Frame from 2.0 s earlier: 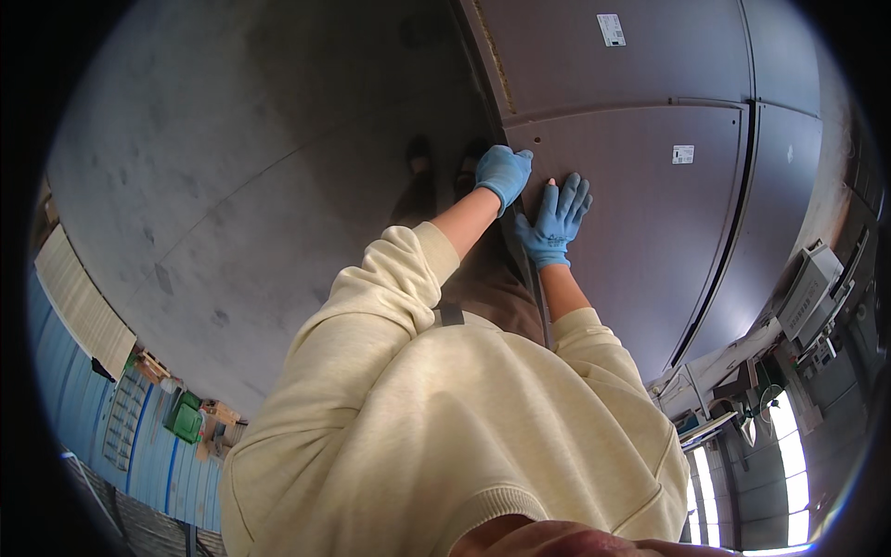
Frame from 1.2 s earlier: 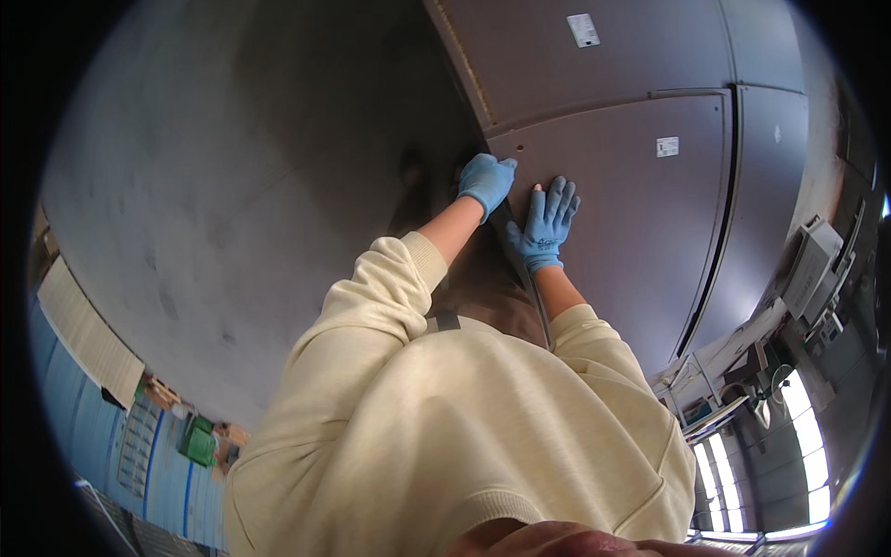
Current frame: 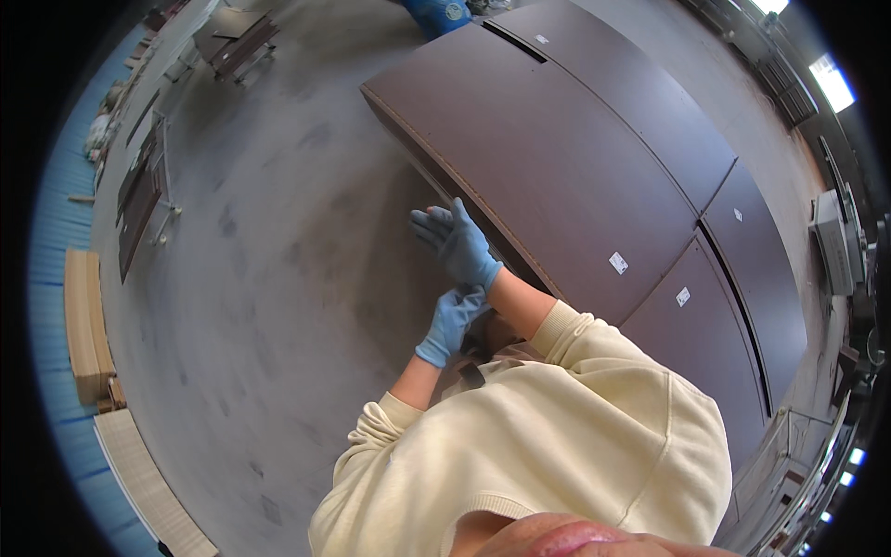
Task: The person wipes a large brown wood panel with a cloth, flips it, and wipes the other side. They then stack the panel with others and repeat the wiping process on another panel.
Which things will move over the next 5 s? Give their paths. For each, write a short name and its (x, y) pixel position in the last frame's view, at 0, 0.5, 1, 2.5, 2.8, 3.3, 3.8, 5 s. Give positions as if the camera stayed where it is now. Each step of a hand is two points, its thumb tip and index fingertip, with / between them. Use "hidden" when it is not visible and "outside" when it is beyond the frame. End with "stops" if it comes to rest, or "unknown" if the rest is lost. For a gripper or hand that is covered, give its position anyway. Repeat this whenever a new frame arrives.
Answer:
left hand: (476, 292)/(485, 289) (408, 193)/(412, 198) (333, 131)/(339, 136) (272, 65)/(272, 70) (292, 45)/(293, 50) (300, 43)/(300, 46) (311, 24)/(310, 29) (262, 37)/(264, 41)
right hand: (458, 198)/(426, 211) (368, 132)/(375, 128) (363, 80)/(360, 92) (326, 81)/(330, 92) (324, 69)/(328, 80) (348, 38)/(355, 48) (359, 45)/(359, 53) (304, 2)/(308, 4)

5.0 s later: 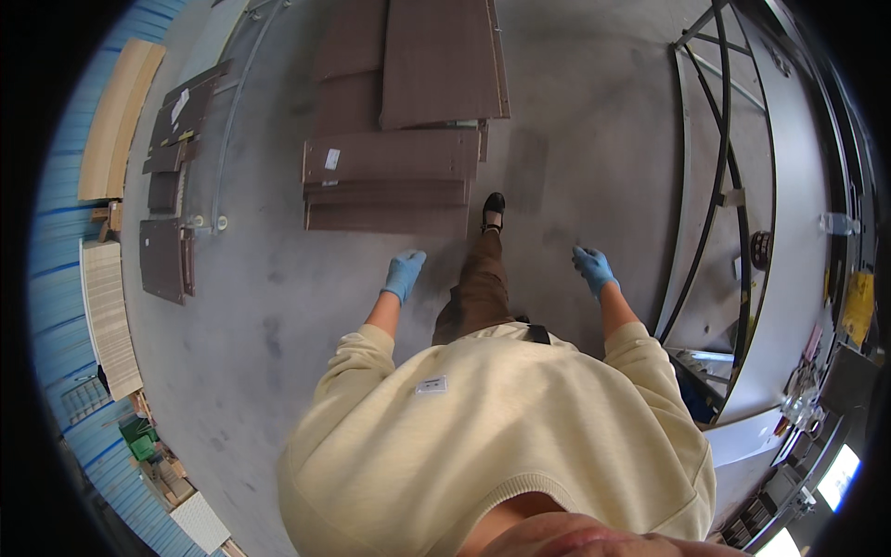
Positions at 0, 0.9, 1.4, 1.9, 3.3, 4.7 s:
notched brown wood panel: (441, 53) (451, 18) outside (609, 3) (771, 243) (773, 240)
left hand: (423, 254)/(424, 255) (388, 57)/(382, 72) (420, 10)/(420, 23) (530, 7)/(540, 21) (761, 209)/(749, 222) (799, 210)/(805, 206)
right hand: (574, 249)/(573, 256) (516, 75)/(519, 101) (565, 26)/(574, 52) (708, 79)/(716, 109) (789, 338)/(782, 347) (727, 368)/(724, 375)

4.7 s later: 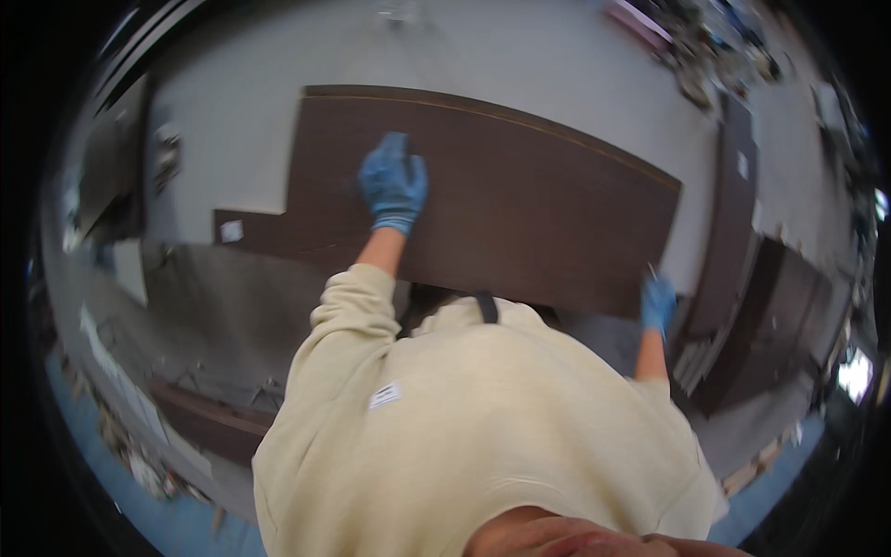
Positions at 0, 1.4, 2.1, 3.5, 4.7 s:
beige wiping cloth: (167, 155) (167, 155) (167, 155) (303, 161) (423, 163)
left hand: (417, 157)/(402, 136) (551, 276)/(555, 239) (225, 286)/(207, 279) (234, 143)/(260, 118) (335, 172)/(319, 142)
right hand: (645, 277)/(651, 274) (530, 251)/(506, 222) (323, 218)/(326, 205) (377, 152)/(330, 143) (389, 163)/(414, 129)

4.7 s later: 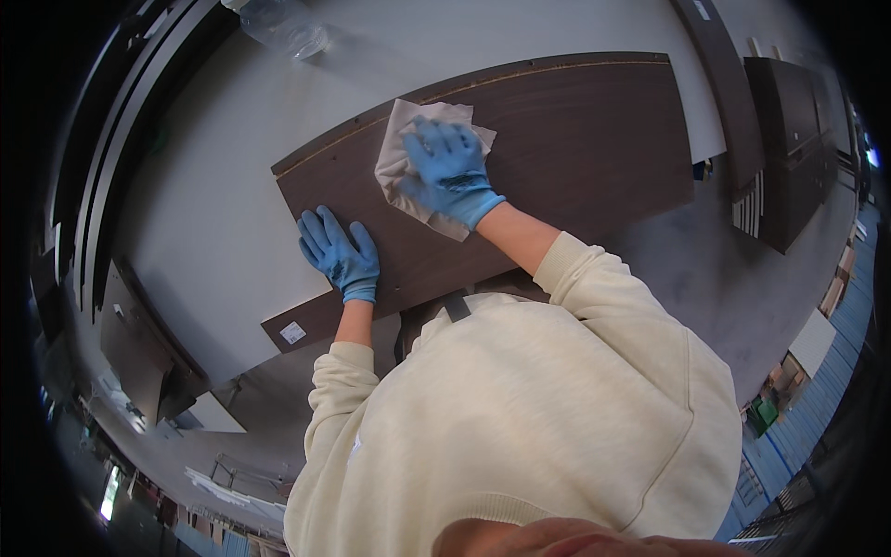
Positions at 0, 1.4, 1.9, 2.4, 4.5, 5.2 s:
beige wiping cloth: (429, 164) (677, 94) (693, 150) (688, 182) (333, 212) (394, 256)
left hand: (356, 224)/(322, 207) (345, 230)/(314, 213) (343, 230)/(312, 214) (338, 228)/(309, 212) (296, 324)/(302, 314) (297, 320)/(301, 313)
right hand: (403, 185)/(406, 141) (647, 73)/(668, 61) (665, 128)/(681, 119) (656, 168)/(683, 154) (319, 230)/(299, 202) (416, 261)/(408, 232)

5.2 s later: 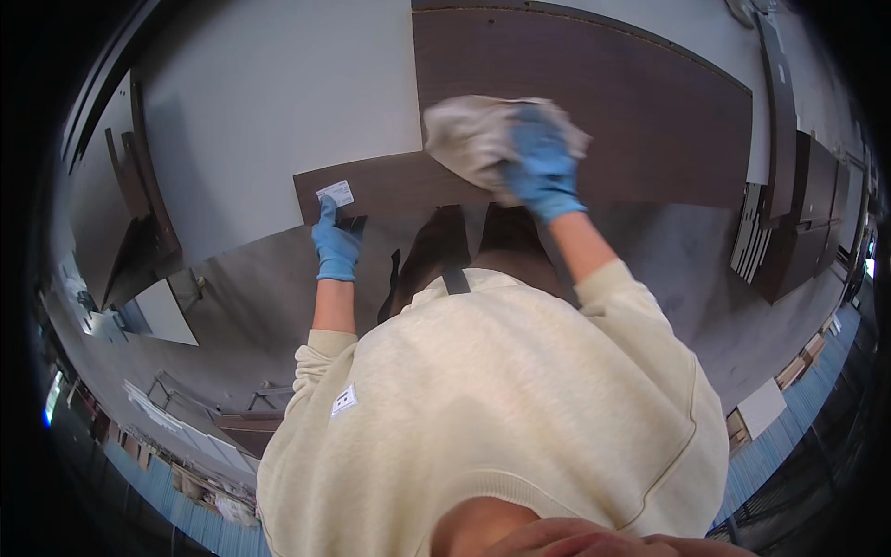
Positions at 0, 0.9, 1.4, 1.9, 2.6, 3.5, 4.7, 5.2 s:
notched brown wood panel: (571, 97) (571, 97) (571, 97) (571, 97) (565, 113) (581, 100) (556, 119) (543, 119)
beige wiping cloth: (501, 143) (306, 197) (405, 189) (463, 179) (690, 174) (754, 170) (775, 92) (775, 92)
left hand: (327, 197)/(330, 193) (304, 256)/(328, 244) (341, 239)/(363, 229) (359, 236)/(384, 228) (421, 187)/(433, 178) (412, 189)/(426, 178) (464, 202)/(464, 187) (484, 206)/(458, 209)
right hand: (510, 163)/(515, 129) (315, 223)/(288, 201) (408, 210)/(391, 175) (448, 211)/(444, 167) (653, 180)/(675, 154) (719, 158)/(740, 146) (668, 45)/(676, 37) (665, 51)/(675, 51)

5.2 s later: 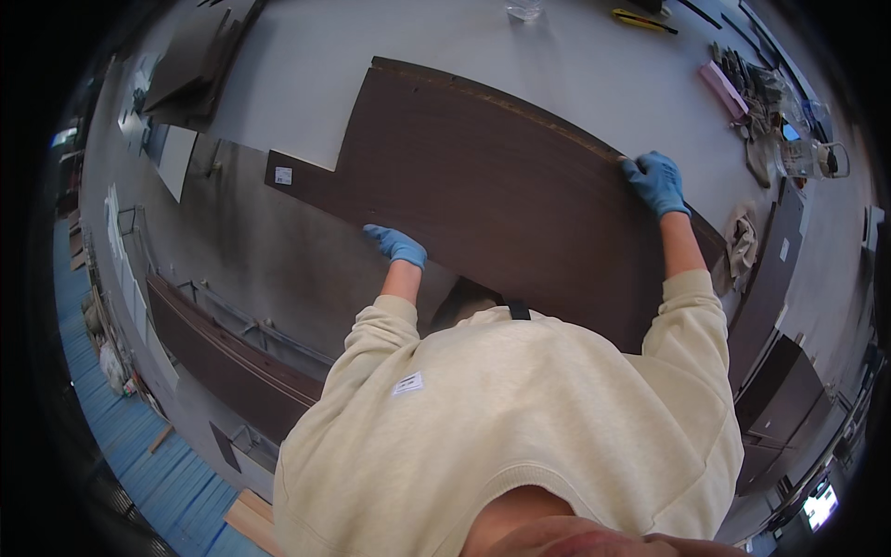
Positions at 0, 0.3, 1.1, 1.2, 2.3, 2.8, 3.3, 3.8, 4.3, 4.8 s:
notched brown wood panel: (501, 195) (478, 179) (607, 106) (615, 113) (556, 218) (535, 203) stops
beige wiping cloth: (741, 245) (741, 245) hidden hidden (736, 247) (608, 198) (697, 254) (664, 209) (551, 238) (528, 259)
left hand: (407, 234)/(388, 226) (394, 209)/(377, 204) (480, 94)/(472, 73) (491, 75)/(472, 48) (443, 236)/(461, 237) (451, 237)/(475, 239) (450, 239)/(473, 240) (447, 239)/(470, 242) (450, 240)/(478, 244) (453, 235)/(479, 241)
right hand: (621, 161)/(641, 170) (645, 162)/(671, 187) (716, 125)/(761, 156) (709, 122)/(749, 145) (738, 230)/(748, 222) (556, 194)/(594, 166) (680, 206)/(710, 205) (636, 186)/(657, 173) (528, 248)/(547, 222) (502, 277)/(520, 253)

